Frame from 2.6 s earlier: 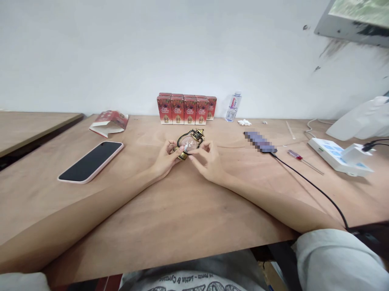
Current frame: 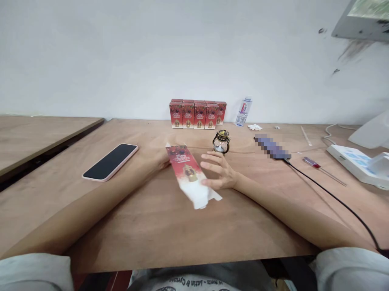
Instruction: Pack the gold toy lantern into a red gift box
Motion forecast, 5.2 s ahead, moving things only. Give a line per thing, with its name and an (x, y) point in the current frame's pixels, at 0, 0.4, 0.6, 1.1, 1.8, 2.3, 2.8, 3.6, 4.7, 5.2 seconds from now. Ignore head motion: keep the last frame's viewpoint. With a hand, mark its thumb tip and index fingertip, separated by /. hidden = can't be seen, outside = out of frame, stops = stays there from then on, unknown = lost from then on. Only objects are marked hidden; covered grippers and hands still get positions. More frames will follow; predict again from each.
red gift box with white flaps: hidden (199, 173) (204, 162) (199, 156) (199, 154) (198, 148) (196, 149) (200, 149) stops
right hand: (199, 187)/(197, 184) (205, 176)/(205, 171) (204, 167)/(212, 156) (202, 182)/(202, 149) (205, 166)/(202, 152) (212, 156)/(206, 158) (201, 167)/(200, 151) (206, 156)/(205, 152) (212, 159)/(203, 155) (204, 162)/(197, 156)

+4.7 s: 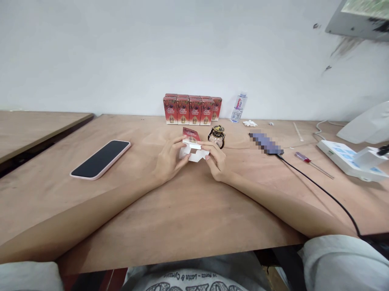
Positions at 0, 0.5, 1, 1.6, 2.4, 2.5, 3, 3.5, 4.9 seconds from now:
red gift box with white flaps: (193, 145) (196, 146) (197, 147) (198, 146) (184, 144) (184, 143) (184, 146) stops
left hand: (188, 156)/(188, 146) (188, 154)/(190, 153) (173, 145)/(169, 137) (170, 148)/(167, 140) (187, 159)/(191, 150) (186, 159)/(190, 150) (190, 160)/(195, 151) (192, 161)/(194, 152) (191, 160)/(193, 147)
right hand: (206, 155)/(197, 151) (199, 158)/(192, 152) (200, 157)/(193, 155) (207, 154)/(200, 154) (199, 163)/(191, 153) (202, 160)/(191, 155) (196, 157)/(197, 157) (194, 157)/(200, 152) (193, 156)/(195, 146)

